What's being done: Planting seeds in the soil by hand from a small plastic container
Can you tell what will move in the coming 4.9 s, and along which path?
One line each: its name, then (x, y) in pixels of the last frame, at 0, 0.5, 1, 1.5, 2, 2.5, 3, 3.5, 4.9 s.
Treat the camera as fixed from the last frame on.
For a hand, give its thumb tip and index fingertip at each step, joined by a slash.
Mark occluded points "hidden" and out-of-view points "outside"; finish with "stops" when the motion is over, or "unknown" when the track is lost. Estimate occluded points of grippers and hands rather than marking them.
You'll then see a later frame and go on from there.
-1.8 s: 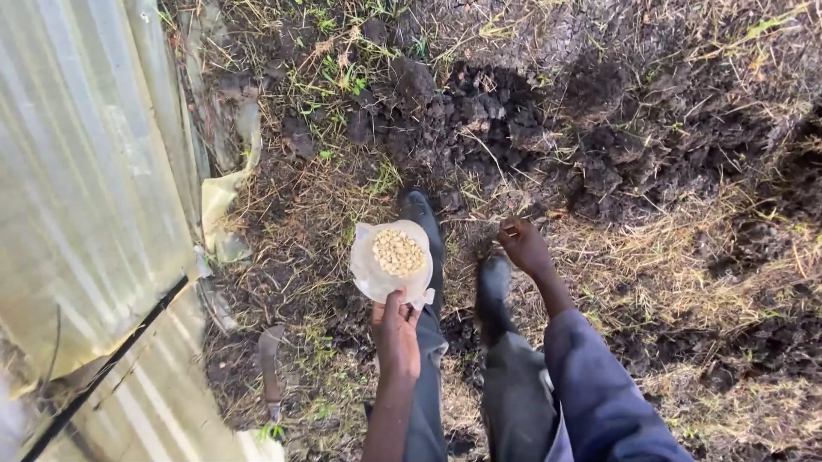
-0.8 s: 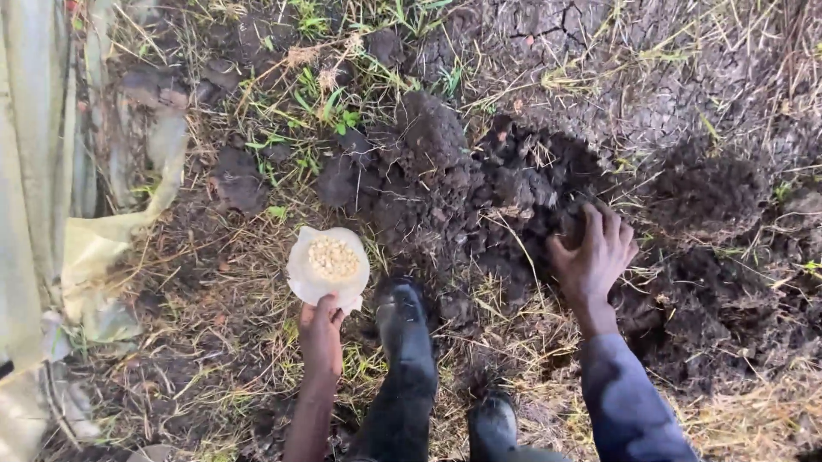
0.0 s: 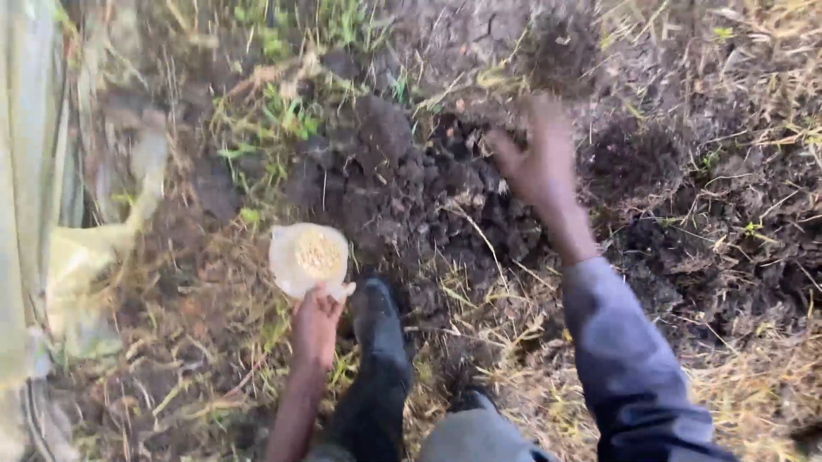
small dark soil clod: hidden (478, 181) (506, 129) outside outside outside hidden hidden hidden
left hand: (324, 283)/(330, 287) (331, 282)/(332, 286) (329, 283)/(332, 277) (331, 286)/(330, 274) (330, 280)/(324, 288) (332, 284)/(325, 295) (332, 289)/(324, 291) (328, 273)/(325, 276) (320, 272)/(326, 262)
right hand: (489, 131)/(516, 97) (458, 196)/(495, 170) (484, 134)/(494, 109) (432, 199)/(445, 174) (486, 251)/(499, 232) (471, 230)/(488, 240) (458, 217)/(466, 215) (499, 191)/(492, 174) (475, 199)/(475, 184)

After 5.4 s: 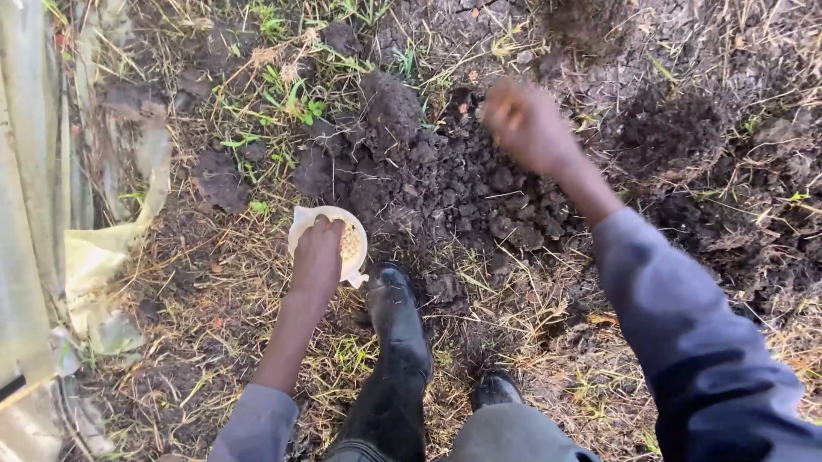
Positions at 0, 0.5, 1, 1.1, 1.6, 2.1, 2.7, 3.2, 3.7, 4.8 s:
handful of pale seeds: hidden hidden (333, 237) (331, 239) (316, 235) (399, 230) (495, 203) (484, 209) (452, 242) (408, 258)
left hand: (322, 248)/(339, 226) (333, 241)/(340, 239) (334, 244)/(335, 232) (332, 246)/(331, 235) (314, 242)/(314, 225) (397, 233)/(421, 207) (498, 206)/(522, 187) (491, 203)/(514, 180) (456, 233)/(477, 218) (409, 250)/(430, 239)
right hand: (506, 110)/(496, 129) (565, 77)/(563, 76) (492, 174)/(496, 165) (490, 180)/(492, 167) (475, 184)/(491, 183) (508, 215)/(518, 212) (506, 212)/(515, 213) (507, 212)/(515, 212) (474, 213)/(495, 194) (519, 183)/(540, 142)

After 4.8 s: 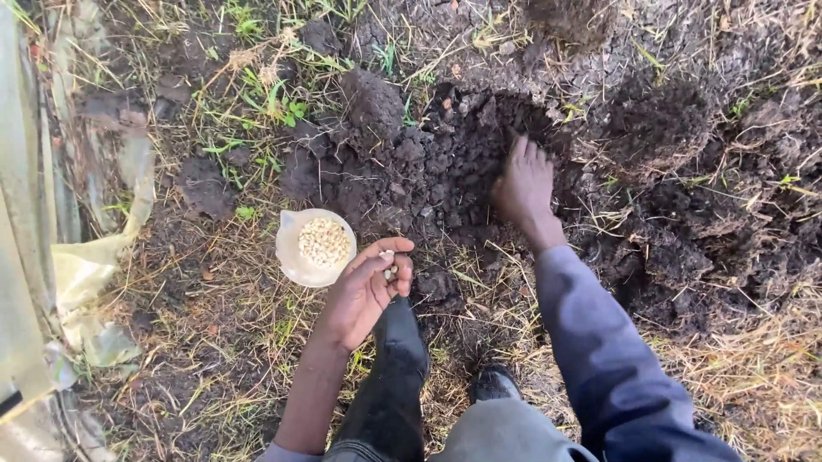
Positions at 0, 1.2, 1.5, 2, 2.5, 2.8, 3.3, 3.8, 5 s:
small translucent plastic container of seeds: (316, 246) (316, 246) (316, 246) (316, 246) (319, 249) (307, 255) (296, 249) (304, 278) hidden
left hand: (389, 255)/(410, 244) (310, 247)/(324, 242) (325, 255)/(320, 246) (277, 260)/(274, 249) (292, 265)/(285, 280) (286, 279)/(277, 292) (265, 277)/(254, 287) (265, 322)/(232, 342) unknown
right hand: (503, 182)/(521, 140) (506, 196)/(513, 173) (519, 171)/(515, 160) (524, 172)/(535, 166) (495, 204)/(497, 186) (498, 194)/(498, 171) (490, 189)/(498, 175) (489, 231)/(512, 201) unknown

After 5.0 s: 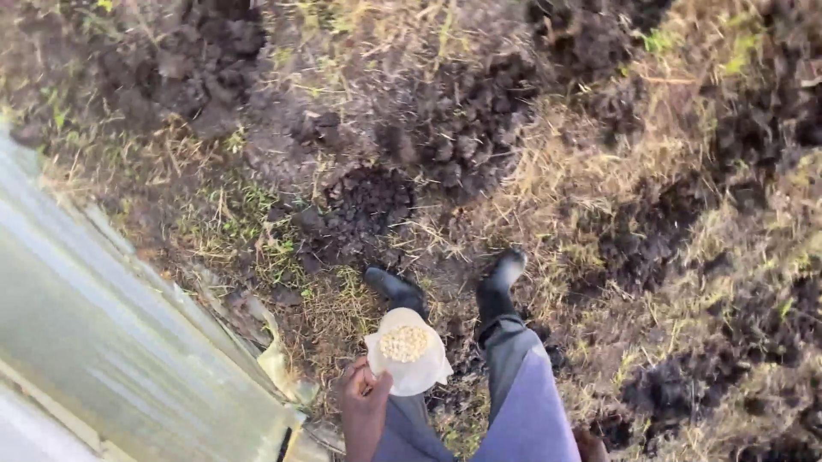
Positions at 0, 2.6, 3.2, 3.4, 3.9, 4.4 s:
small translucent plastic container of seeds: (407, 353) (640, 174) (621, 148) (581, 157) (558, 142) (558, 143)
left hand: (389, 376)/(376, 396) (624, 179)/(597, 194) (607, 166)/(612, 169) (572, 166)/(571, 162) (544, 150)/(546, 151) (553, 139)/(536, 131)

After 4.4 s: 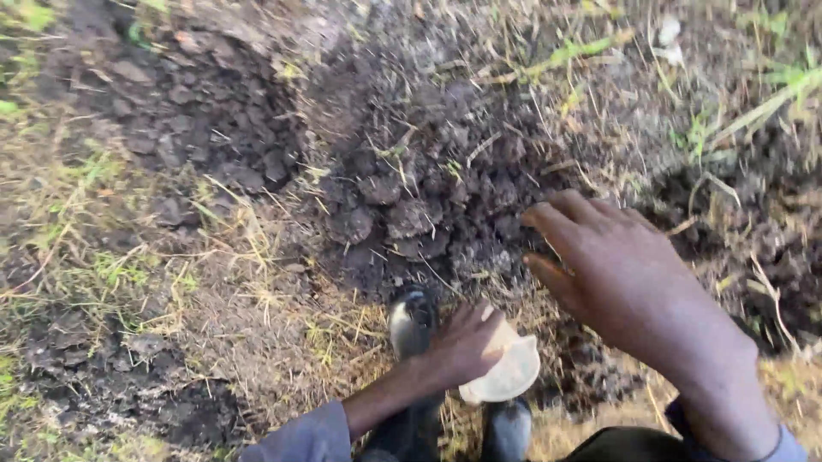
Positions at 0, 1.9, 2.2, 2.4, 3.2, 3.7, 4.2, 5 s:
soil clump with dry roots: hidden hidden hidden hidden (541, 211) (590, 188) (590, 181) (592, 167)
right hand: (529, 269)/(524, 215) (567, 236)/(566, 202) (530, 229)/(522, 174) (524, 242)/(525, 194) (520, 235)/(511, 185) (595, 170)/(598, 157) (624, 159)/(649, 137) (555, 238)/(538, 202)

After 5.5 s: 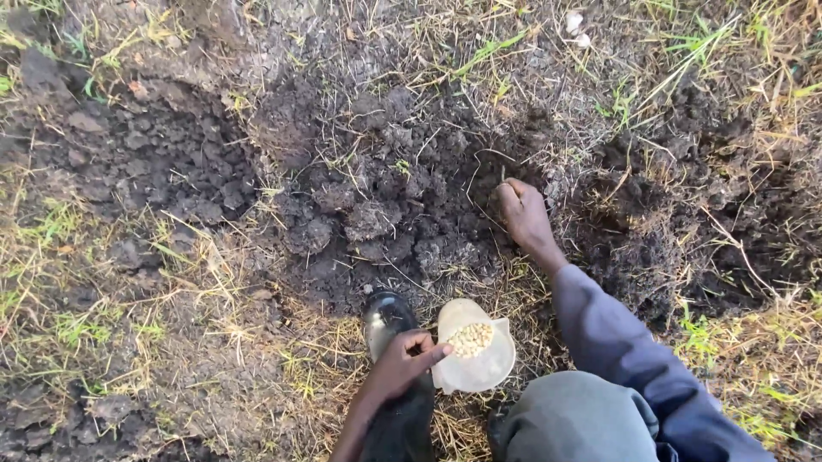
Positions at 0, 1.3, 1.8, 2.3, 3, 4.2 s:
left hand: (448, 351)/(429, 364) (448, 349)/(429, 362) (451, 346)/(437, 359) (451, 348)/(430, 363) (459, 355)/(434, 365) (463, 361)/(480, 340)
right hand: (505, 186)/(507, 205) (452, 221)/(465, 170) (509, 213)/(507, 198) (454, 217)/(470, 184) (482, 232)/(488, 209) (486, 224)/(494, 234)

